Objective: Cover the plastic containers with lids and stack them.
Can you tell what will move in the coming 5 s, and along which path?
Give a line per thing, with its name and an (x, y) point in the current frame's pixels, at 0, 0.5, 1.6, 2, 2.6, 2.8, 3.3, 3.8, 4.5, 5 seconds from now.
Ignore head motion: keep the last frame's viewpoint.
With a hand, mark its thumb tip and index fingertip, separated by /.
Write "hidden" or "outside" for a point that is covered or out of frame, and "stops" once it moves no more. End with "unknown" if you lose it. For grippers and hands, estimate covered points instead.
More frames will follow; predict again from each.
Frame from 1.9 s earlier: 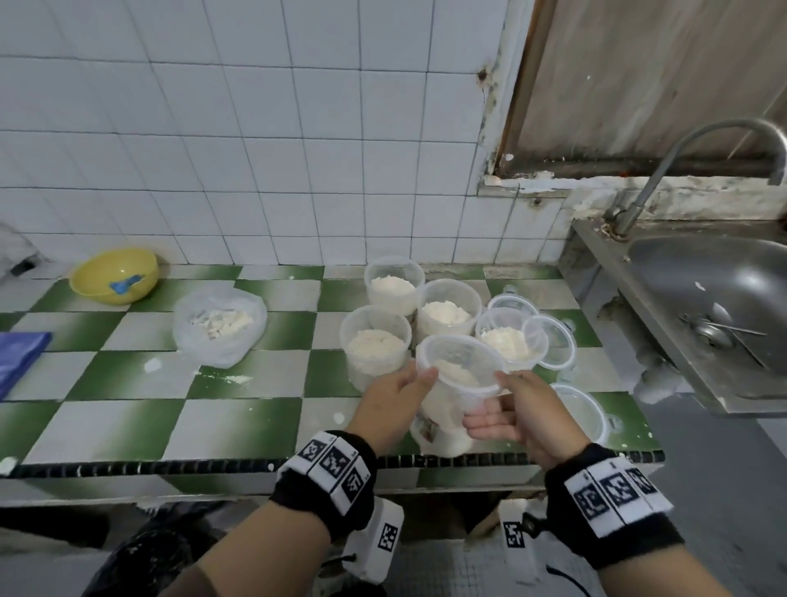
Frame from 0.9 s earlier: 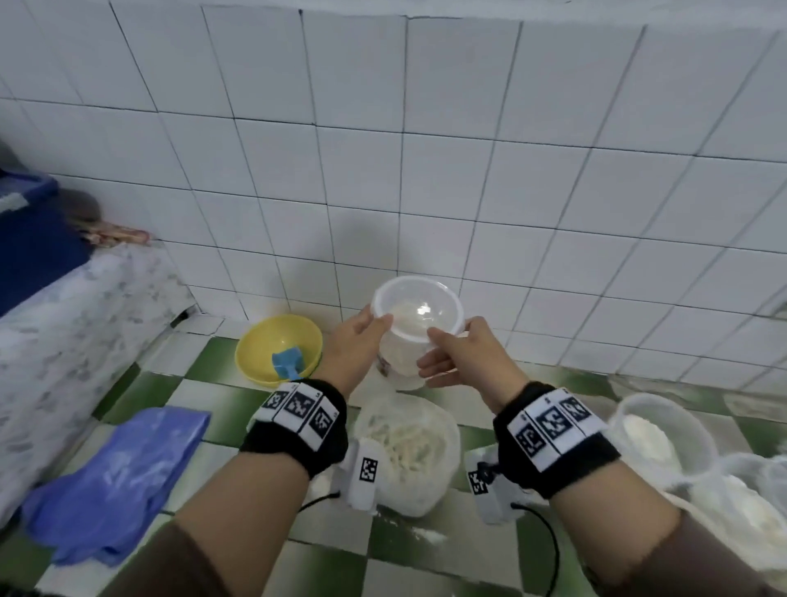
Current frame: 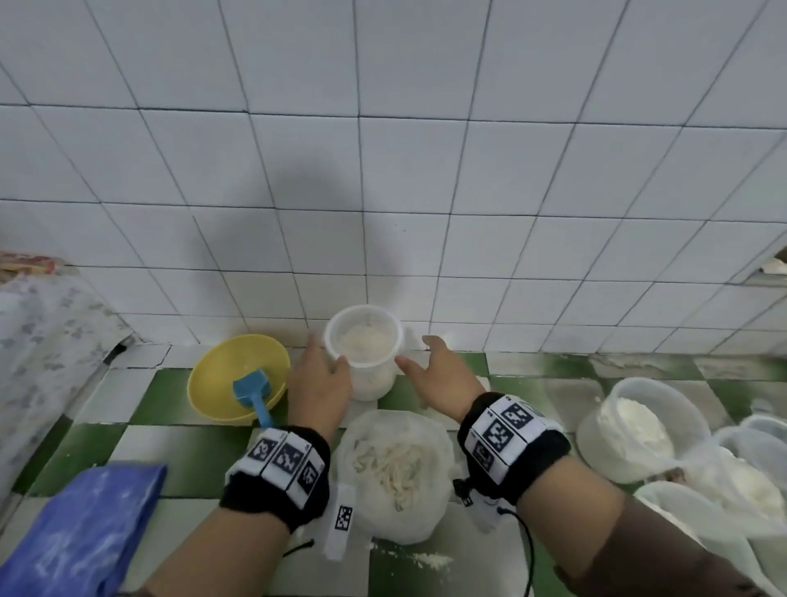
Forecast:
clear tub of flour: (682, 523) (682, 523) outside outside outside outside outside stops
left hand: (340, 359)/(323, 331) (615, 511)/(594, 474) outside outside outside outside outside outside outside outside
right hand: (396, 358)/(421, 342) (738, 558)/(750, 515) outside outside outside outside outside outside outside outside

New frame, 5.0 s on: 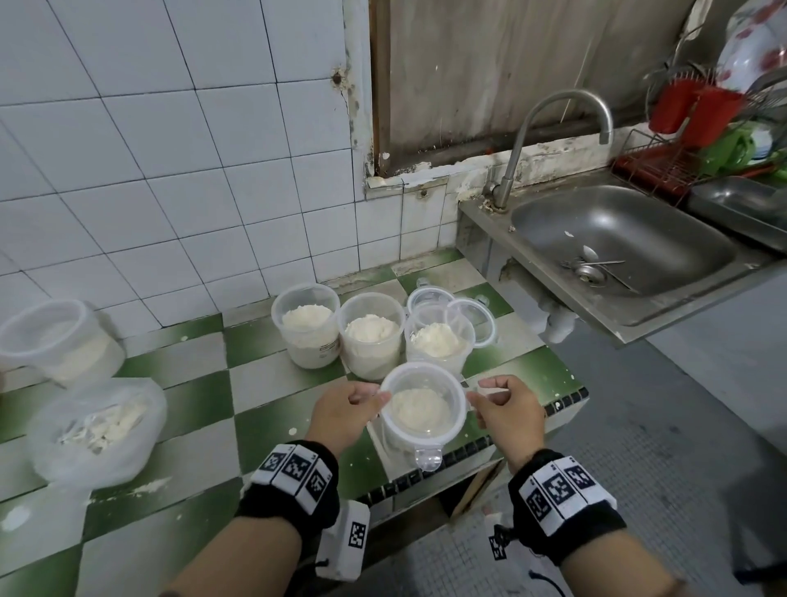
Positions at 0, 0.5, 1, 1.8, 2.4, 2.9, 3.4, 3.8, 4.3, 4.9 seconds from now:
clear tub of flour: (421, 421) (421, 421) (386, 421) (376, 430) (361, 413) (342, 410) (141, 341) (13, 284) (26, 293) (40, 291)
clear round clip lid: (422, 402) (402, 403) (384, 402) (376, 416) (360, 399) (338, 394) (113, 322) outside outside outside
left hand: (385, 391)/(382, 392) (365, 395)/(364, 405) (349, 392)/(342, 400) (346, 381)/(348, 381) (317, 400)/(311, 405) (296, 409)/(316, 418) (55, 346)/(66, 329) outside outside outside
right hand: (469, 394)/(480, 391) (439, 394)/(446, 392) (420, 387)/(435, 414) (406, 400)/(393, 396) (389, 401)/(385, 389) (361, 399)/(359, 387) (100, 352)/(134, 316) outside outside outside

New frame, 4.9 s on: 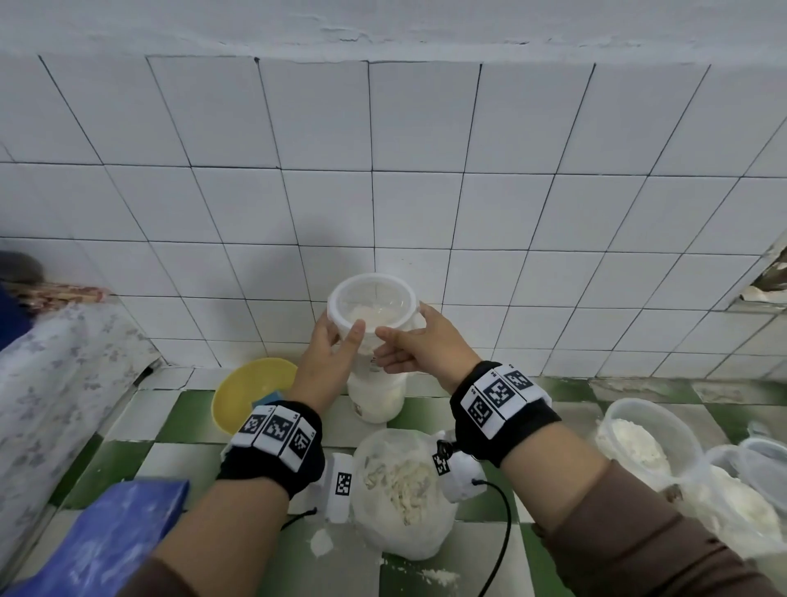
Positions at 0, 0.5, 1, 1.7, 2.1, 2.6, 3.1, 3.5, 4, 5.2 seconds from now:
clear tub of flour: (373, 320) (357, 328) stops
left hand: (365, 320)/(351, 308) (440, 409)/(434, 402) (754, 576)/(732, 581) outside outside outside outside outside outside outside
right hand: (372, 336)/(390, 316) (482, 380)/(508, 344) outside outside outside outside outside outside outside outside

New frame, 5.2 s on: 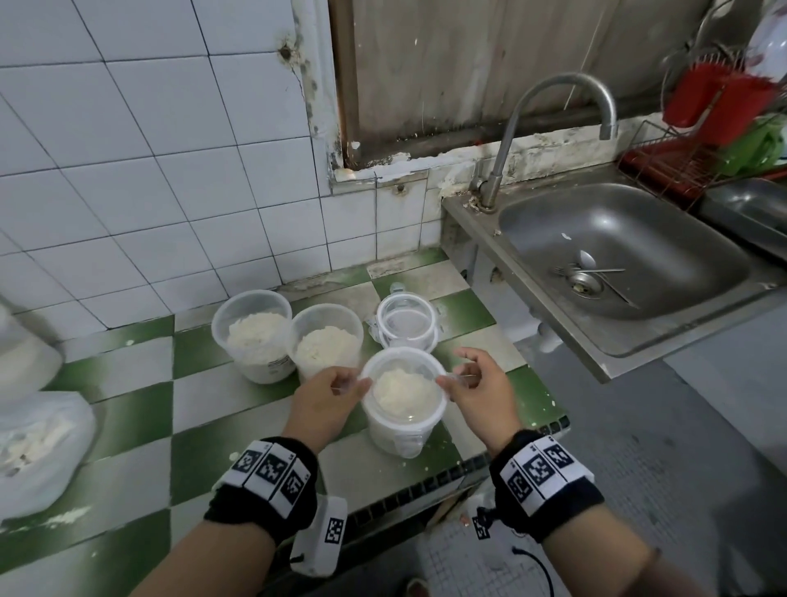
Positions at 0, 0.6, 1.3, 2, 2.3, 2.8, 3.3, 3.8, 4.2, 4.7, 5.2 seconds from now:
clear tub of flour: (403, 406) (408, 412) (413, 399) (412, 388) (411, 388) (412, 388) (357, 420) (151, 415) (88, 334) (85, 326) (83, 328)
clear round clip lid: (405, 386) (408, 397) (415, 384) (412, 375) (411, 375) (411, 375) (353, 406) (134, 399) (73, 317) (67, 311) (63, 311)
left hand: (368, 380)/(359, 377) (371, 374)/(371, 397) (382, 358)/(389, 352) (376, 377)/(387, 371) (376, 374)/(384, 366) (375, 374)/(385, 382) (313, 398)/(322, 423) (61, 412)/(87, 419) (14, 334)/(19, 322) (35, 336)/(36, 332) (69, 350)/(78, 340)
right hand: (437, 382)/(450, 356) (442, 388)/(450, 360) (447, 392)/(441, 384) (444, 392)/(432, 386) (441, 390)/(433, 387) (441, 389)/(433, 390) (384, 406)/(384, 413) (157, 396)/(177, 400) (80, 325)/(104, 326) (65, 325)/(94, 312) (150, 306)/(165, 284)

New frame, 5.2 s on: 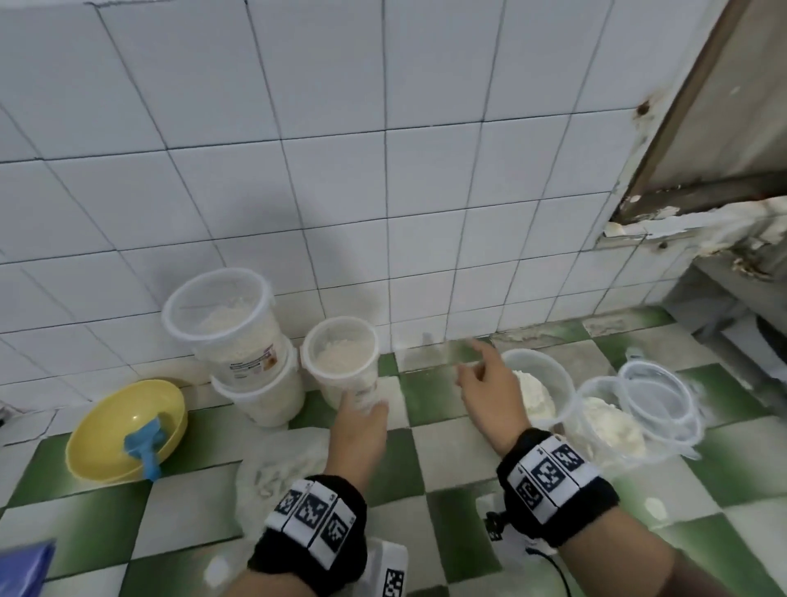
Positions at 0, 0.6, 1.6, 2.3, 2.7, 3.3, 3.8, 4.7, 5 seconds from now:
clear tub of flour: (609, 427) (607, 428) (668, 472) (658, 475) (658, 480) (658, 480) (658, 480) (659, 492) (657, 493)
clear round clip lid: (657, 396) (657, 396) (661, 389) (662, 378) (698, 378) (756, 447) (705, 473) (694, 483) (691, 485)
left hand: (385, 399)/(377, 385) (591, 446)/(569, 443) (659, 421)/(672, 434) (654, 419)/(651, 426) (665, 387)/(655, 392) (695, 417)/(702, 421) (671, 453)/(675, 464) (666, 438)/(647, 455) (659, 442)/(652, 452)
right hand: (464, 365)/(465, 341) (664, 431)/(647, 402) (707, 389)/(717, 390) (692, 370)/(695, 370) (751, 364)/(744, 364) outside (747, 467)/(756, 469) (756, 507)/(715, 455) (749, 513)/(718, 480)

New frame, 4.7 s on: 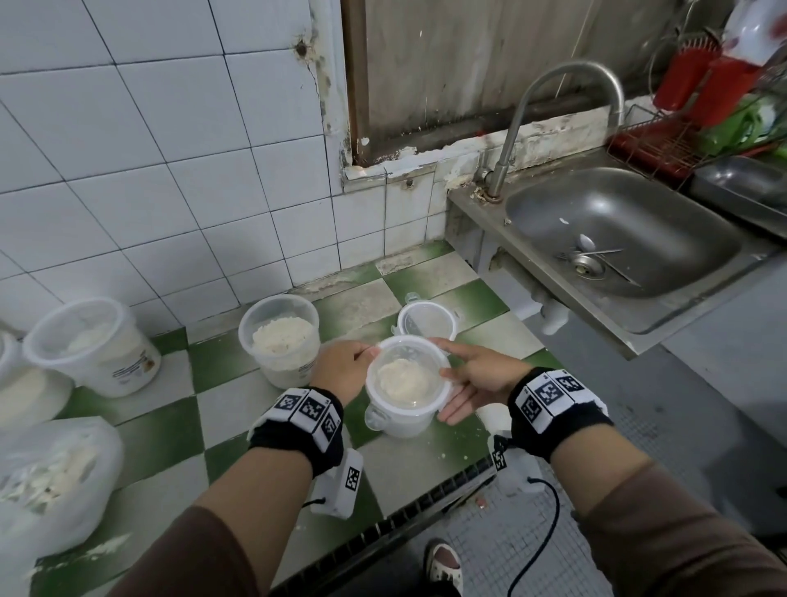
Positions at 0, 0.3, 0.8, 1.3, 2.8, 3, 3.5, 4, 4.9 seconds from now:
clear tub of flour: (406, 390) (401, 391) (387, 380) (387, 371) (17, 287) (10, 289) stops
clear tub of flour: (282, 340) (282, 340) (282, 340) (282, 340) (282, 340) (282, 340) (282, 340) (282, 340) (361, 372)
clear round clip lid: (408, 374) (403, 376) (387, 365) (387, 350) outside outside stops
left hand: (375, 343)/(374, 362) (369, 347)/(375, 357) (351, 378)/(352, 368) (348, 358)/(361, 344) outside outside (41, 350)/(52, 357) (179, 398)/(199, 420) (329, 323)/(340, 329)
right hand: (439, 379)/(424, 348) (432, 385)/(423, 367) (412, 384)/(411, 366) (410, 368)/(413, 356) outside/(25, 265) outside/(21, 274) (134, 286)/(178, 266) (310, 341)/(335, 314) (394, 350)/(385, 332)

